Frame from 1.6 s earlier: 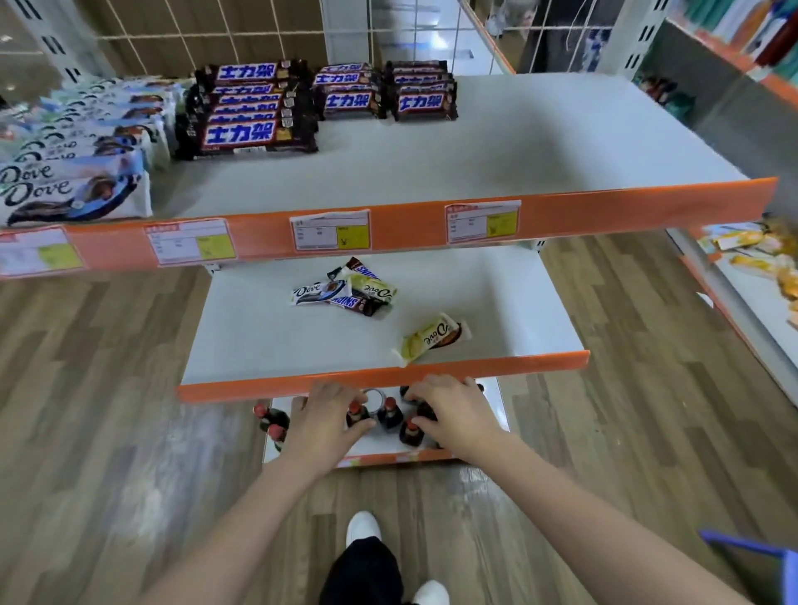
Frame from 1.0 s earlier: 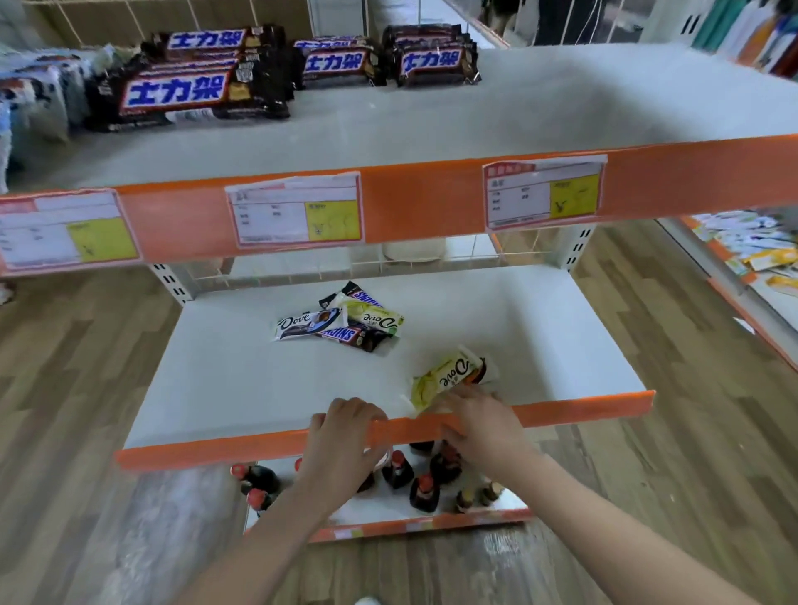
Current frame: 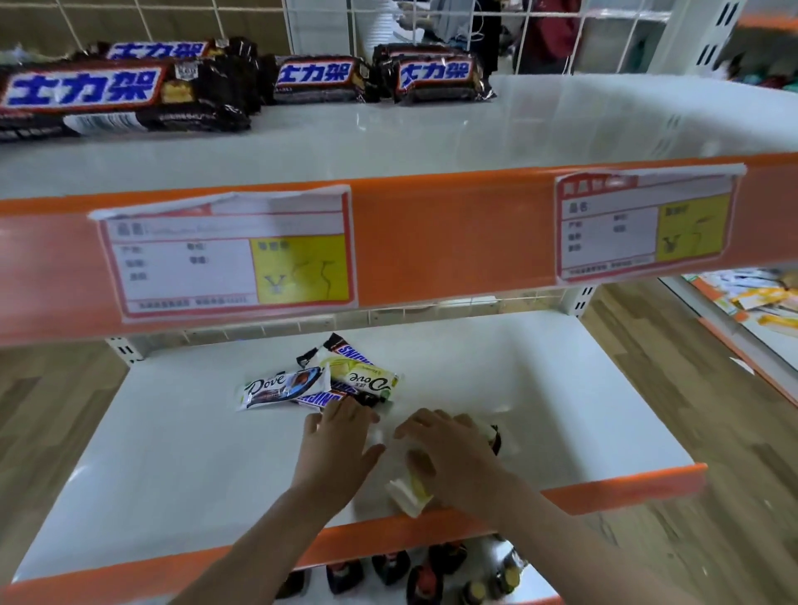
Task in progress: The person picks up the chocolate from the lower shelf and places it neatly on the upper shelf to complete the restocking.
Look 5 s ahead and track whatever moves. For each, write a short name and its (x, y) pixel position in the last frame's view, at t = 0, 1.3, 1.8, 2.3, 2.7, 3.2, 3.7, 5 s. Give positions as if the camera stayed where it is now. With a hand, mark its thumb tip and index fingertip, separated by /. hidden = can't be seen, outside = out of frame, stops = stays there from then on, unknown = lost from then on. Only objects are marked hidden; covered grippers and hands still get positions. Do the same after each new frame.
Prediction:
yellow Dove chocolate bar: (421, 480) (404, 440) (372, 443) (374, 456) (359, 446) (396, 463) (386, 455) outside
white and brown Dove chocolate bar: (486, 437) (449, 453) (456, 453) (460, 456) (458, 454) (454, 453) (462, 451) (464, 584)
left hand: (387, 439)/(380, 412) (378, 453)/(377, 449) (344, 459)/(342, 453) (357, 504)/(345, 483) (366, 454)/(332, 425) (382, 464)/(410, 405) (384, 473)/(366, 444) outside/(252, 530)
right hand: (410, 447)/(389, 429) (444, 470)/(452, 410) (453, 475)/(470, 455) (453, 473)/(449, 415) (454, 461)/(450, 425) (452, 472)/(457, 443) (462, 467)/(465, 432) outside/(484, 557)

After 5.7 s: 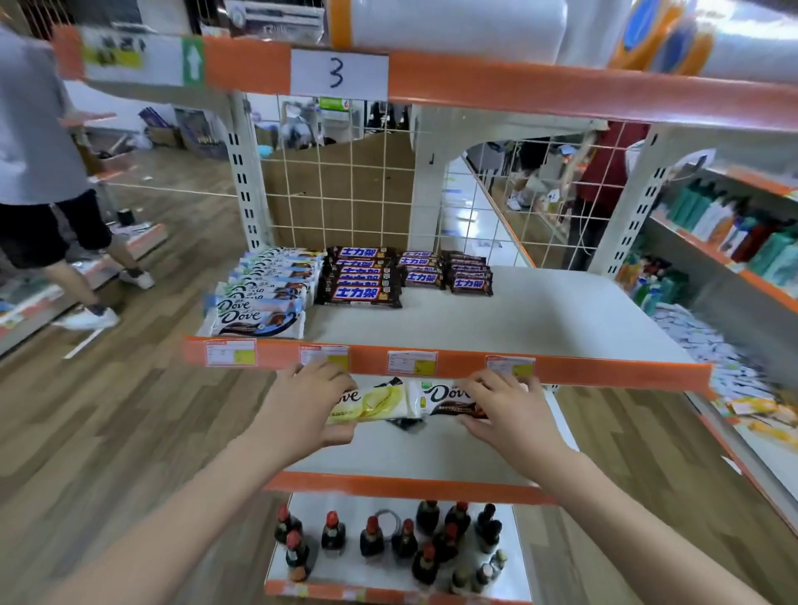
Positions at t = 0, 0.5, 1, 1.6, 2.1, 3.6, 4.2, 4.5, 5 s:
yellow Dove chocolate bar: (369, 403) (332, 339) (269, 303) (253, 312) (244, 321) (246, 291) (246, 291) hidden hidden
white and brown Dove chocolate bar: (456, 399) (427, 343) (364, 304) (330, 307) (303, 312) (267, 318) (270, 320) (271, 317) (253, 312)
left hand: (344, 443)/(344, 408) (317, 364)/(310, 340) (248, 328)/(254, 302) (243, 328)/(249, 297) (232, 325)/(235, 300) (220, 315)/(219, 294) (220, 320)/(219, 290) (264, 308)/(260, 290) (380, 338)/(382, 311)
right hand: (464, 431)/(463, 393) (429, 360)/(430, 330) (351, 304)/(354, 277) (307, 304)/(313, 278) (280, 308)/(285, 282) (256, 307)/(258, 292) (277, 335)/(278, 304) (321, 324)/(323, 296) (446, 362)/(440, 328)

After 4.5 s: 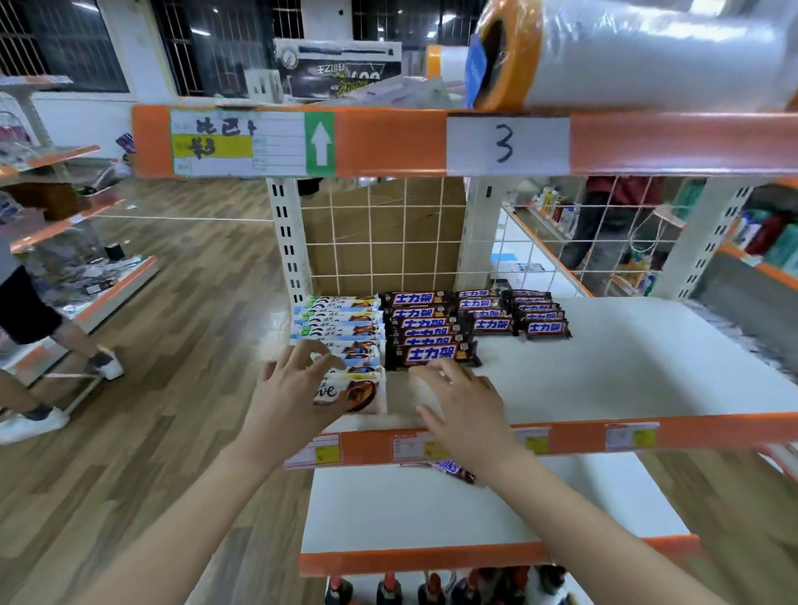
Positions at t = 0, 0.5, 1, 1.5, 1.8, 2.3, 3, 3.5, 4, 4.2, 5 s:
white and brown Dove chocolate bar: (343, 393) (317, 386) stops
yellow Dove chocolate bar: (482, 458) (482, 458) (482, 458) (482, 458) (482, 458) (482, 458) (482, 458) (482, 458) (482, 458) (478, 457) (490, 478)
brown Snickers bar: (454, 470) (454, 470) (454, 470) (454, 470) (454, 470) (454, 470) (454, 470) (454, 470) (454, 470) (460, 467) (442, 483)
brown Snickers bar: hidden hidden hidden hidden (459, 433) (459, 433) (459, 433) (459, 433) (459, 433) (459, 433) (479, 448)
white and blue Dove chocolate bar: (430, 456) (430, 456) (430, 456) (430, 456) (430, 456) (430, 456) (430, 456) (430, 456) (430, 456) (430, 456) (448, 466)
left hand: (354, 398)/(340, 371) (495, 423)/(489, 387) (582, 468)/(558, 438) (562, 530)/(547, 498) (554, 559)/(541, 525) outside/(530, 572) outside/(482, 593) (467, 533)/(464, 519) (472, 491)/(470, 460) (471, 483)/(474, 453) (454, 511)/(456, 506)
right hand: (417, 407)/(412, 371) (575, 444)/(559, 403) (636, 463)/(619, 430) (637, 536)/(613, 508) (634, 568)/(608, 543) outside/(591, 580) (572, 587)/(555, 561) (523, 527)/(513, 508) (491, 483)/(484, 453) (483, 480)/(476, 448) (510, 497)/(496, 469)

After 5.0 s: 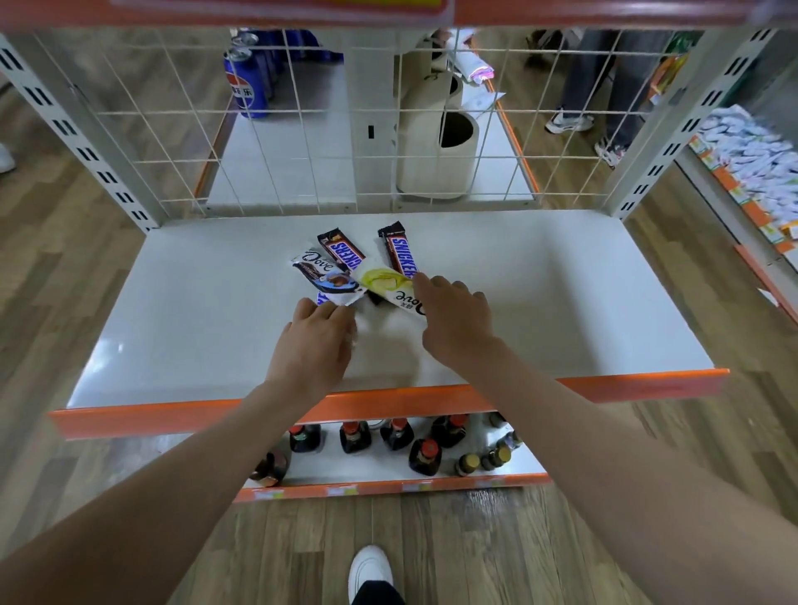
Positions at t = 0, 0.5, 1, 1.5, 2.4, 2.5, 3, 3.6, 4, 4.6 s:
yellow Dove chocolate bar: (394, 288) (414, 323) (420, 341) (429, 347) (472, 335) (469, 336) (464, 337) (506, 368) (614, 398) hidden
brown Snickers bar: (325, 303) (326, 323) (353, 324) (354, 328) (377, 324) (382, 324) (385, 326) (360, 345) (337, 359) hidden
left hand: (341, 344)/(342, 336) (342, 326)/(314, 316) (332, 328)/(328, 319) (340, 339)/(329, 319) (362, 339)/(353, 311) (367, 339)/(360, 310) (373, 337)/(361, 314) (317, 402)/(315, 361) (273, 447)/(276, 367) unknown
right hand: (435, 322)/(418, 281) (432, 331)/(438, 311) (440, 340)/(428, 307) (440, 351)/(442, 323) (467, 344)/(451, 314) (462, 342)/(452, 314) (462, 345)/(460, 313) (524, 429)/(524, 375) (610, 504)/(611, 398) unknown

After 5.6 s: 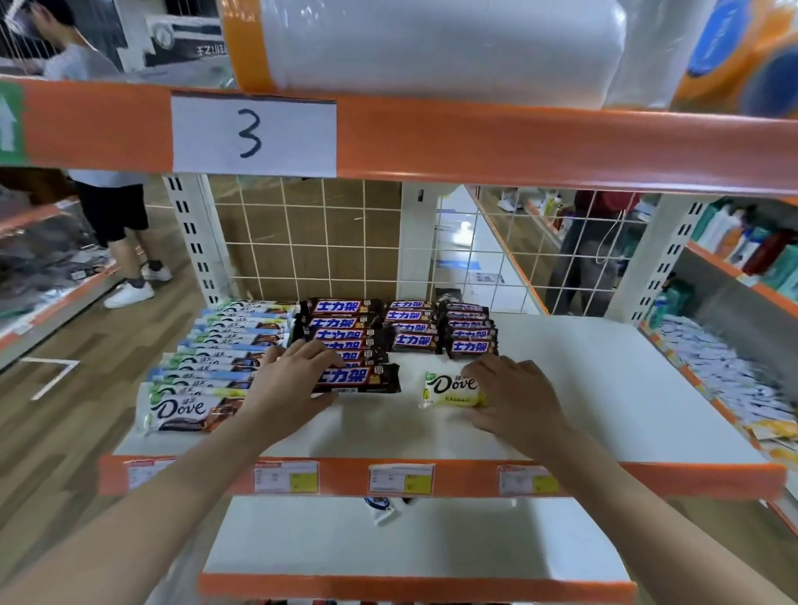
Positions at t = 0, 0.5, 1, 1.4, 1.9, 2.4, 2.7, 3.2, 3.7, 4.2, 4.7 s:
yellow Dove chocolate bar: (461, 390) (450, 385) (435, 386) (366, 399) (216, 411) (197, 420) (198, 422) (191, 414) stops
brown Snickers bar: (353, 378) (346, 383) (343, 384) (336, 386) stops
left hand: (343, 384)/(345, 356) (334, 389)/(332, 360) (333, 390)/(325, 360) (264, 388)/(266, 369) (135, 396)/(135, 380) (112, 413)/(109, 401) (152, 394)/(147, 381) (289, 394)/(287, 378) (415, 498)/(412, 470) outside/(405, 586) (388, 603)/(389, 580)
right hand: (467, 424)/(471, 380) (451, 414)/(456, 373) (442, 416)/(443, 379) (376, 428)/(374, 390) (211, 439)/(214, 400) (190, 441)/(192, 409) (219, 423)/(225, 395) (366, 424)/(376, 392) (475, 511)/(485, 486) outside outside/(422, 595)

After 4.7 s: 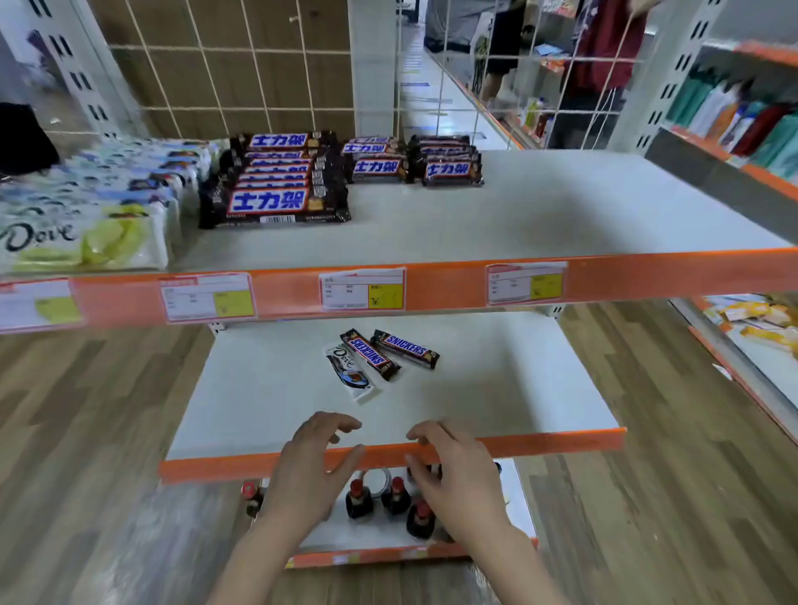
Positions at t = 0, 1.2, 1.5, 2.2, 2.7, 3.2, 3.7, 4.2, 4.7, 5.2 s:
brown Snickers bar: (370, 354) (378, 375) (378, 375) (408, 403) (424, 400) (426, 401) (445, 420) (463, 416) (453, 389) (431, 275)
white and blue Dove chocolate bar: (350, 372) (349, 384) (353, 382) (357, 382) (371, 404) (355, 409) (350, 430) (323, 435) (281, 410) (230, 289)
left hand: (365, 448)/(365, 429) (373, 410)/(370, 406) (363, 413)/(380, 395) (358, 424)/(365, 390) (359, 429)/(357, 404) (344, 452)/(336, 422) (332, 486)/(326, 440) (302, 496)/(292, 436) (264, 479)/(250, 408) (206, 355)/(183, 283)
right hand: (406, 458)/(405, 440) (402, 378)/(403, 371) (382, 382)/(388, 364) (420, 394)/(409, 381) (422, 400)/(425, 381) (435, 425)/(434, 407) (463, 474)/(446, 426) (479, 465)/(466, 417) (473, 441)/(463, 384) (462, 289)/(450, 247)

